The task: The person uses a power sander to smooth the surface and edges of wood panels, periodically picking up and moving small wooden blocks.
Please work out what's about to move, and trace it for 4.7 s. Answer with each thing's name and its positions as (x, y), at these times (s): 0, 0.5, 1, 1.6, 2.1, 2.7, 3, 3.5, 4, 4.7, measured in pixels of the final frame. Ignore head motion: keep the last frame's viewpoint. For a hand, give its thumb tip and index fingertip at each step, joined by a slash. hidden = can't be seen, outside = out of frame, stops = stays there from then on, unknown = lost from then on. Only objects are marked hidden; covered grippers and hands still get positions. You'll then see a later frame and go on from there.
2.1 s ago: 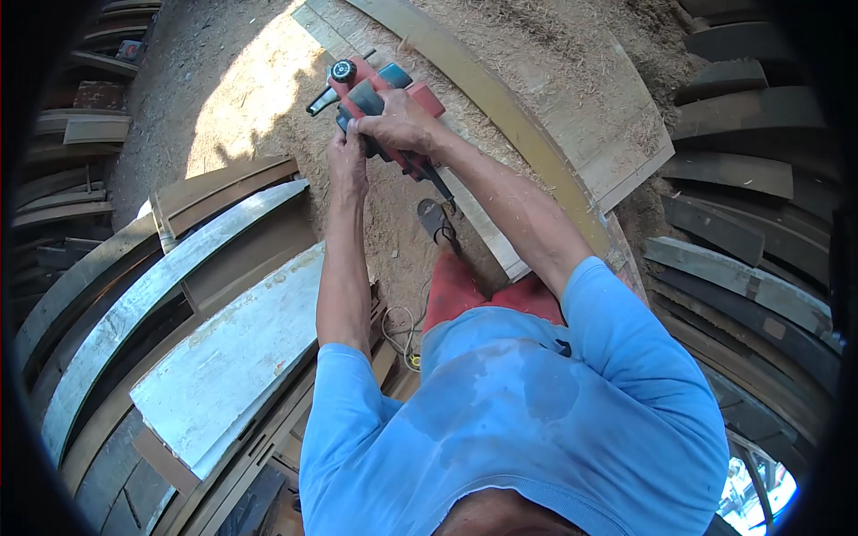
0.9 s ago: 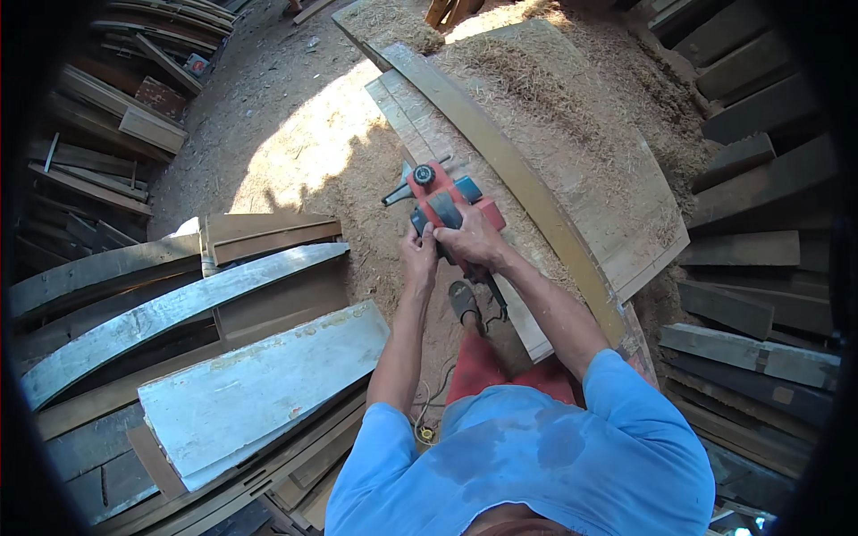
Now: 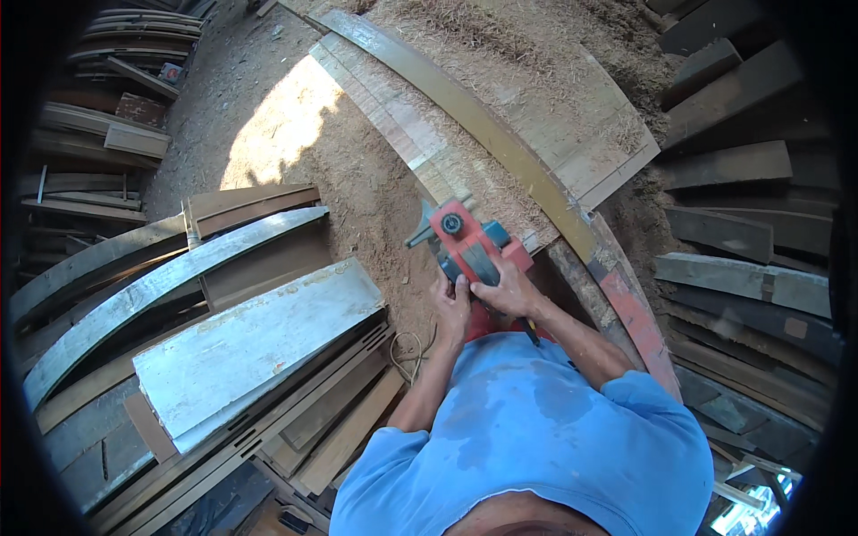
red and teal electric planer: (473, 249) (443, 202) (461, 230) (430, 194) (374, 122) (490, 276) (445, 213) (353, 100) (410, 161) (456, 232)
left hand: (462, 277)/(455, 260) (426, 224)/(424, 211) (447, 250)/(443, 237) (418, 215)/(418, 204) (361, 137)/(370, 135) (475, 301)/(470, 281) (433, 234)/(431, 220) (347, 118)/(349, 117) (402, 182)/(400, 172) (449, 257)/(436, 240)
right hand: (474, 288)/(475, 269) (432, 231)/(436, 215) (454, 259)/(458, 240) (424, 223)/(433, 211) (357, 138)/(366, 133) (490, 318)/(489, 292) (441, 247)/(447, 229) (338, 116)/(345, 112) (400, 187)/(404, 180) (452, 265)/(459, 248)

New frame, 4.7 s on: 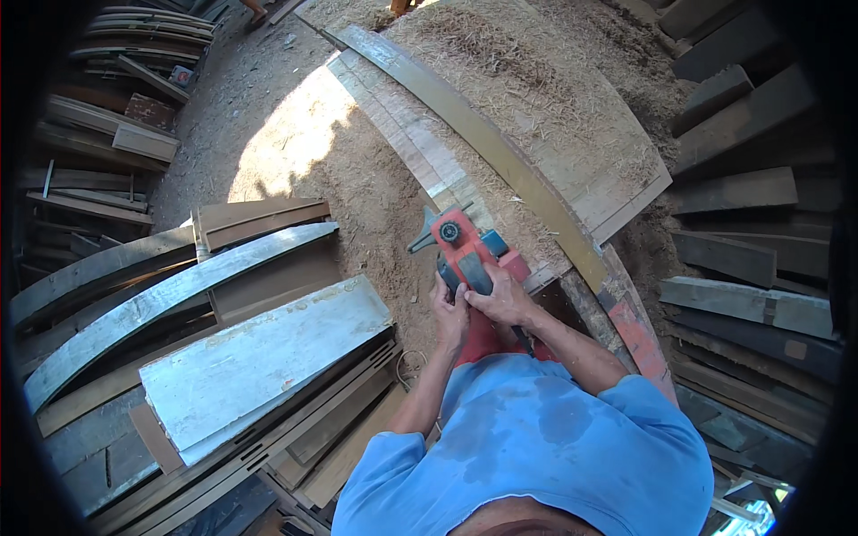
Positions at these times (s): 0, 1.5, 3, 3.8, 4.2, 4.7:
red and teal electric planer: (471, 260) (500, 294) (474, 254) (436, 209) (462, 211) (492, 288)
left hand: (463, 284)/(450, 266) (489, 319)/(477, 301) (464, 276)/(449, 264) (402, 234)/(409, 230) (518, 274)/(517, 273) (458, 326)/(451, 316)
right hand: (467, 294)/(473, 276) (499, 333)/(500, 313) (467, 288)/(475, 273) (432, 217)/(433, 204) (472, 225)/(479, 214) (499, 320)/(497, 294)

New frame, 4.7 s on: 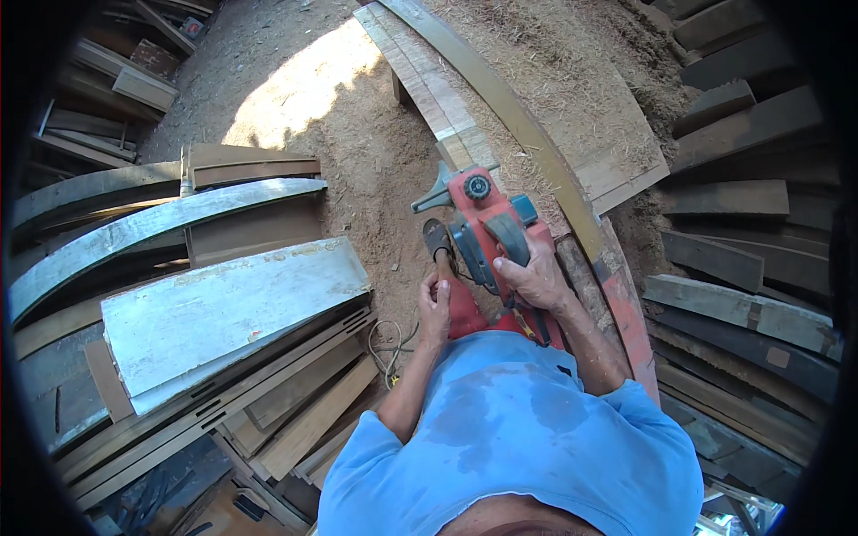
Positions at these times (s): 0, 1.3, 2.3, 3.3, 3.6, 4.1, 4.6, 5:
red and teal electric planer: (493, 230) (466, 185) (443, 149) (396, 75) (378, 37) (479, 60) (475, 60) (452, 52)
pale wood panel: (459, 114) (459, 114) (459, 114) (459, 114) (459, 114) (427, 65) (420, 89) (434, 105)
left hand: (446, 282)/(439, 274) (456, 209)/(448, 195) (411, 162)/(427, 160) (386, 94)/(379, 89) (308, 71)/(324, 74) (414, 65)/(414, 63) (392, 87)/(393, 88) (400, 77)/(400, 82)
right hand: (498, 263)/(497, 240) (459, 210)/(465, 198) (432, 168)/(436, 163) (379, 83)/(393, 82) (371, 44)/(383, 45) (480, 73)/(487, 76) (483, 67)/(489, 68) (460, 58)/(468, 65)

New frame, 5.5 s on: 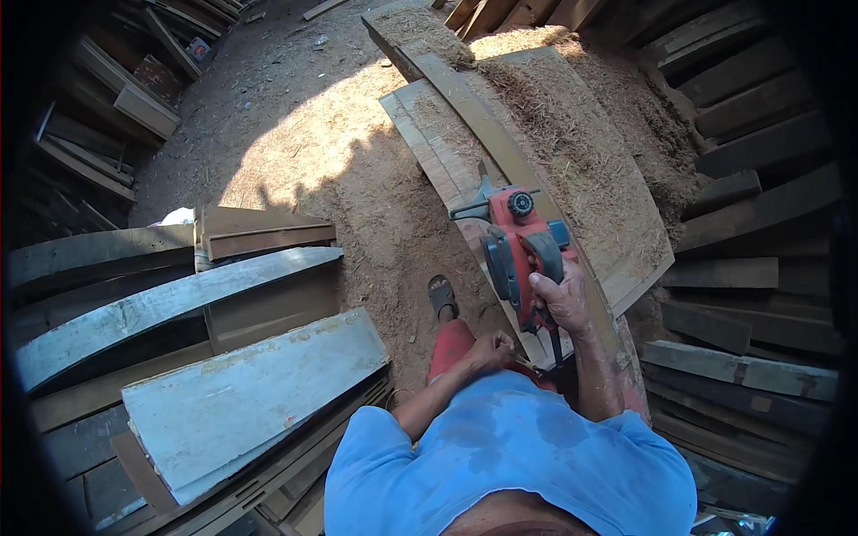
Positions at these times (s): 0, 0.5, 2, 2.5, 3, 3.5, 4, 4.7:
red and teal electric planer: (527, 252) (517, 335) (395, 104) (452, 210) (386, 103) (433, 165) (457, 213) (398, 107)
left hand: (512, 342)/(507, 343) (502, 364)/(470, 342) (386, 120)/(383, 121) (445, 233)/(424, 221) (363, 108)/(374, 115) (428, 183)/(408, 175) (453, 233)/(428, 222) (388, 117)/(378, 122)
right hand: (532, 274)/(532, 265) (526, 371)/(522, 353) (382, 109)/(389, 102) (448, 234)/(452, 227) (374, 104)/(381, 108) (432, 182)/(435, 172) (454, 239)/(459, 231) (386, 109)/(392, 108)

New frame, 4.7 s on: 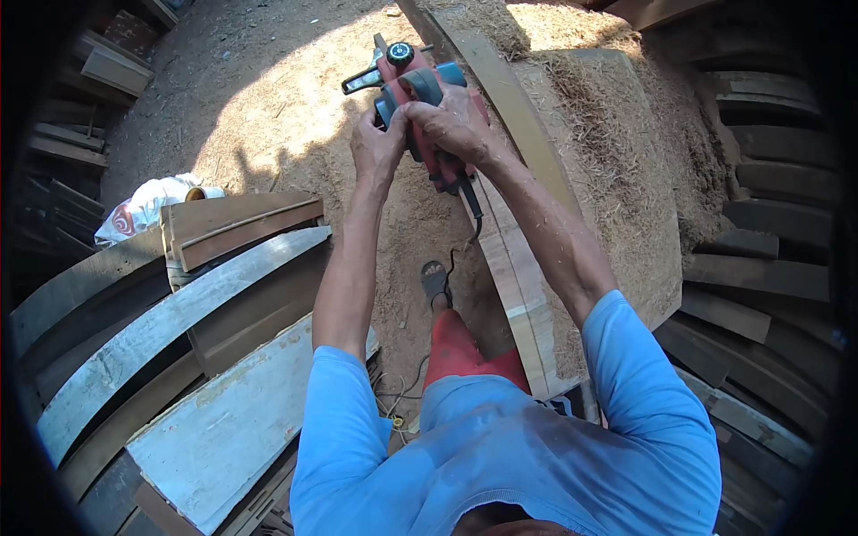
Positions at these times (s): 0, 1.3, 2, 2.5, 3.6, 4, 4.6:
red and teal electric planer: (422, 100) (475, 218) (509, 334) (473, 244) (508, 413) (469, 380) (485, 351)
left hand: (404, 110)/(389, 110) (452, 231)/(444, 219) (492, 348)/(481, 327) (437, 254)/(435, 245) (491, 390)/(497, 397) (469, 356)/(467, 362) (483, 334)/(479, 334)
right hand: (411, 115)/(415, 105) (472, 253)/(474, 236) (507, 376)/(513, 355) (468, 297)/(472, 275) (489, 428)/(494, 417) (473, 467)/(474, 460) (485, 374)/(486, 375)

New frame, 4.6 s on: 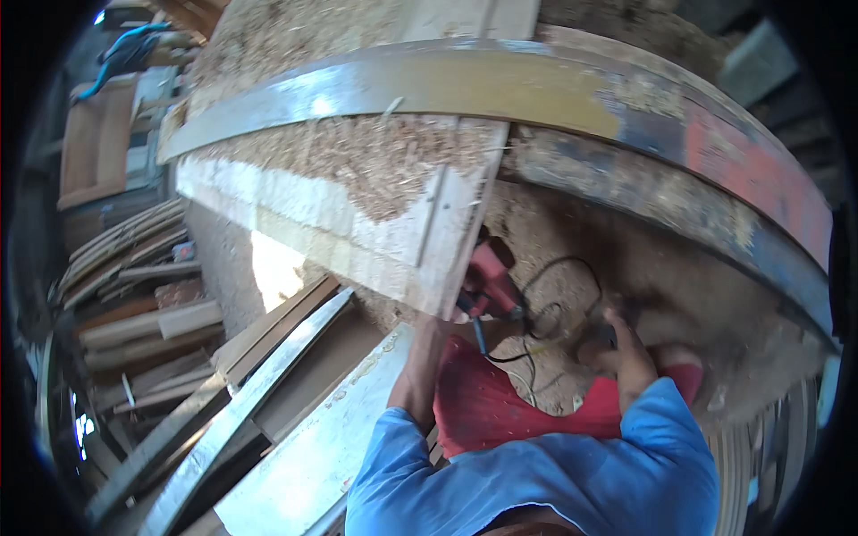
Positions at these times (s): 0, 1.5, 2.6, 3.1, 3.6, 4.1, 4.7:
red and teal electric planer: (485, 279) (480, 282) (481, 291) (480, 303) (486, 299) (489, 299) (490, 292)
thin wooden stick: hidden hidden hidden hidden (482, 263) (487, 262) (521, 267)
left hand: (452, 263)/(452, 267) (442, 280)/(444, 277) (459, 315)/(453, 294) (458, 325)/(451, 304) (460, 331)/(455, 302) (468, 333)/(459, 305) (458, 316)/(460, 305)
right hand: (609, 295)/(613, 295) (604, 214)/(610, 205) (481, 247)/(478, 245) (534, 206)/(528, 201) (484, 262)/(483, 258) (497, 252)/(492, 252) (532, 248)/(527, 242)

